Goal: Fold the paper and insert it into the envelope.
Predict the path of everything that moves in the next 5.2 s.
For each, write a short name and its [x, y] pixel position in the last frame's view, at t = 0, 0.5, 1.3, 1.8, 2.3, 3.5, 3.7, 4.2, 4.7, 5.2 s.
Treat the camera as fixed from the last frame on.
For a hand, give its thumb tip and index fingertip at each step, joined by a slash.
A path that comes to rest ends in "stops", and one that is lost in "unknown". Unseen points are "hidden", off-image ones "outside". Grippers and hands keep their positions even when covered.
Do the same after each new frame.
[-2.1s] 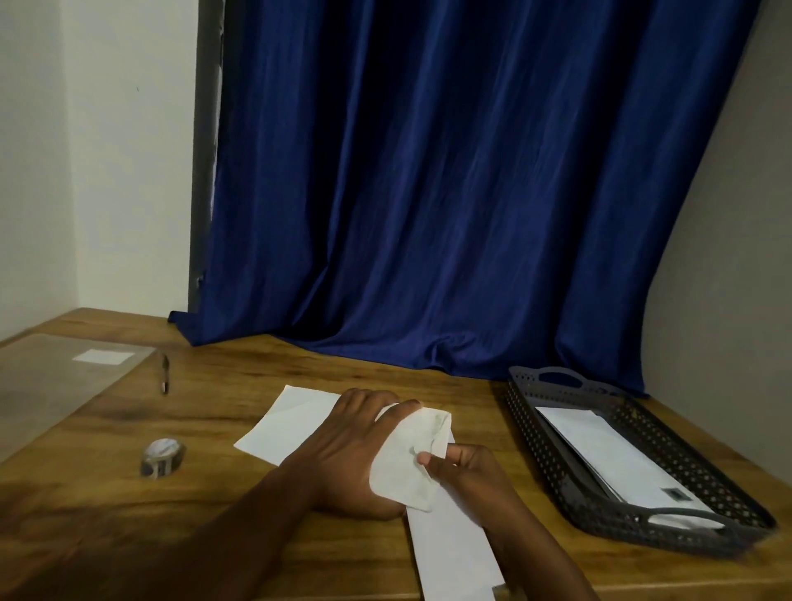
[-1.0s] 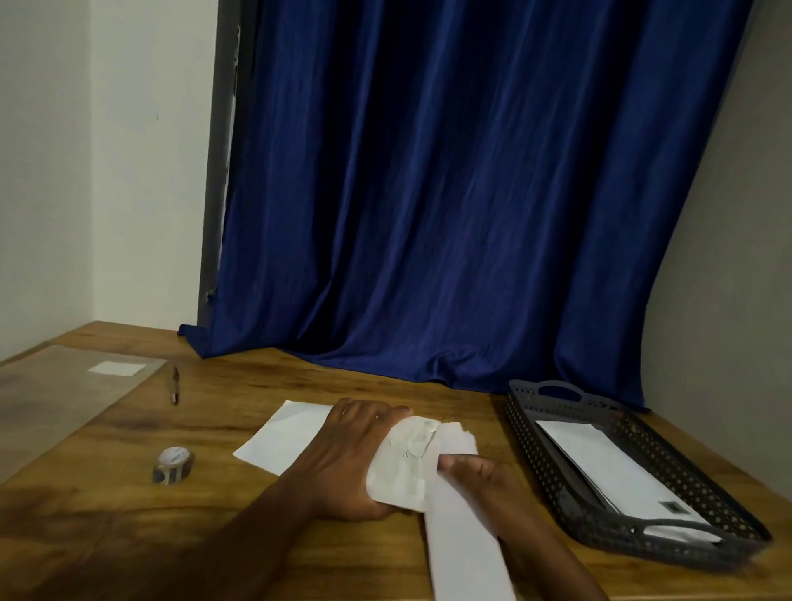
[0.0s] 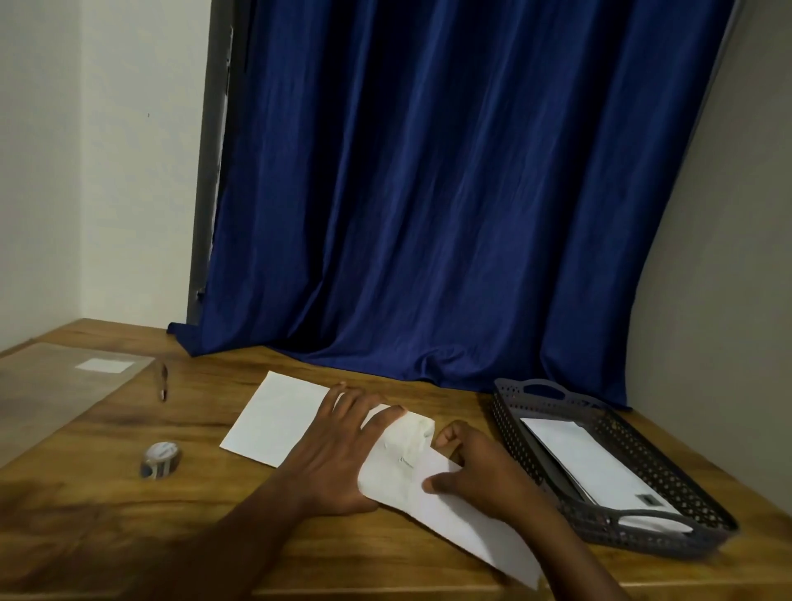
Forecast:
white envelope: [328, 437] [322, 437] [327, 438] [328, 435] [319, 454] [328, 552] [340, 592] [347, 505] [330, 523] [306, 526]
folded white paper: [464, 511] [433, 492] [420, 454] hidden hidden hidden hidden hidden hidden hidden
left hand: [394, 503]/[401, 409] [388, 498]/[395, 405] [391, 498]/[394, 402] [391, 501]/[400, 410] [388, 472]/[382, 431] outside/[316, 503] outside/[273, 536] [262, 439]/[237, 389] [225, 449]/[202, 396] [194, 457]/[171, 449]
right hand: [420, 485]/[437, 446] [407, 446]/[442, 405] [410, 467]/[409, 477] [405, 462]/[391, 469] [439, 444]/[438, 433] outside/[382, 497] outside/[399, 545] [418, 464]/[435, 435] [407, 483]/[413, 463] [388, 482]/[392, 457]

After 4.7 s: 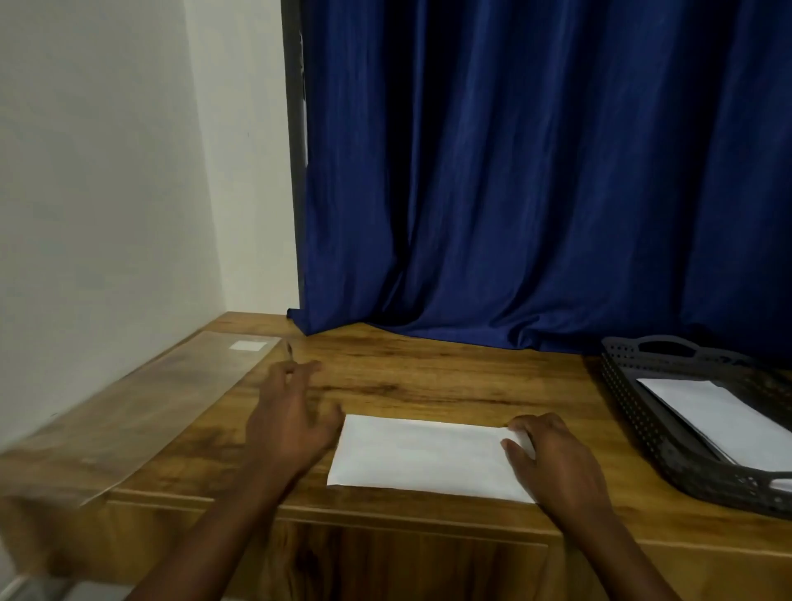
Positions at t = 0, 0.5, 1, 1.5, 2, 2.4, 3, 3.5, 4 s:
white envelope: [433, 457] [412, 458] [401, 448] stops
roll of stamps: [295, 410] [294, 408] [394, 371] [435, 398] [429, 405] [432, 409] [424, 409] [418, 408] [325, 377]
left hand: [343, 404]/[320, 362] [320, 411]/[303, 404] [388, 363]/[397, 367] [425, 402]/[427, 395] [433, 412]/[426, 393] [432, 414]/[426, 394] [445, 418]/[431, 394] [423, 410]/[418, 387] [335, 378]/[329, 356]
right hand: [508, 438]/[512, 420] [488, 436]/[490, 414] [479, 402]/[474, 393] [435, 406]/[448, 399] [446, 413]/[440, 405] [454, 410]/[450, 407] [444, 413]/[435, 409] [460, 406]/[456, 403] [458, 406]/[456, 403]

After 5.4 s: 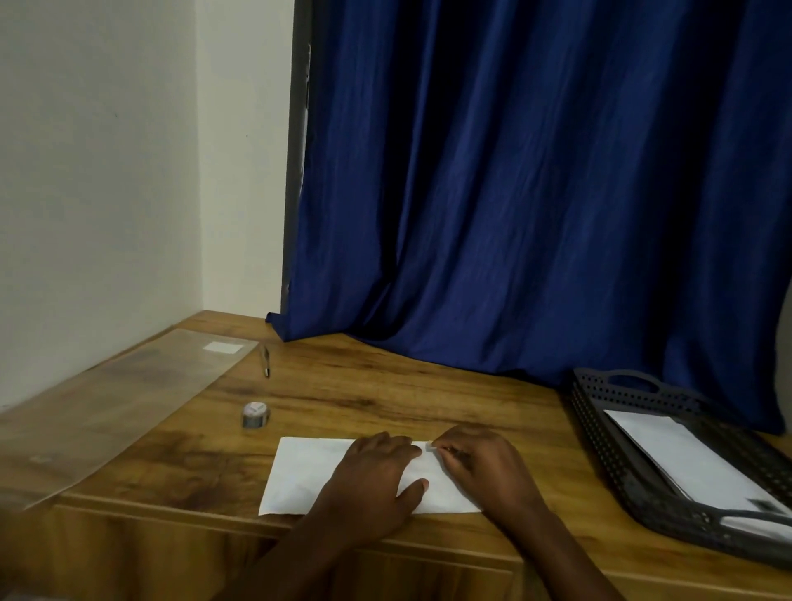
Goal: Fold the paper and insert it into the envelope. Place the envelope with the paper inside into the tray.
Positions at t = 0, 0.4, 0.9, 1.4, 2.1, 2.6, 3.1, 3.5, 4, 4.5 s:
white envelope: [371, 476] [370, 477] [370, 477] [370, 477] [373, 477] [375, 477] [420, 453] [614, 365] [708, 459] [708, 470]
single postage stamp: [429, 446] [429, 451] [434, 456] [429, 458] [432, 456] [435, 456] [486, 445] [681, 407] [781, 487] [783, 512]
left hand: [426, 477]/[423, 441] [426, 480]/[424, 440] [427, 482]/[432, 445] [425, 482]/[431, 453] [429, 480]/[416, 417] [434, 484]/[408, 396] [439, 480]/[419, 395] [502, 494]/[480, 421] [534, 498]/[508, 449] [535, 495]/[509, 448]
right hand: [440, 451]/[430, 448] [437, 457]/[426, 457] [443, 473]/[431, 470] [446, 468]/[425, 441] [447, 435]/[440, 413] [394, 437]/[397, 438] [438, 428]/[448, 433] [641, 363]/[644, 375] [725, 453]/[760, 451] [710, 408]/[728, 422]

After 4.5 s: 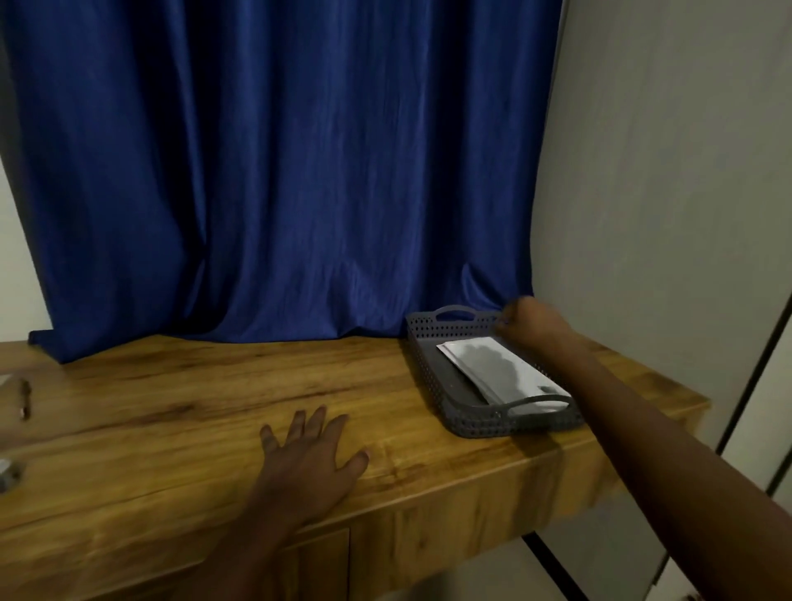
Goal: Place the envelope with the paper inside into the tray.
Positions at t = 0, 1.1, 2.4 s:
roll of stamps: [6, 475] outside outside
left hand: [367, 446]/[345, 409] [12, 479]/[6, 453] [138, 424]/[139, 385]
right hand: [498, 324]/[510, 332] [96, 497]/[132, 444] [119, 458]/[137, 426]

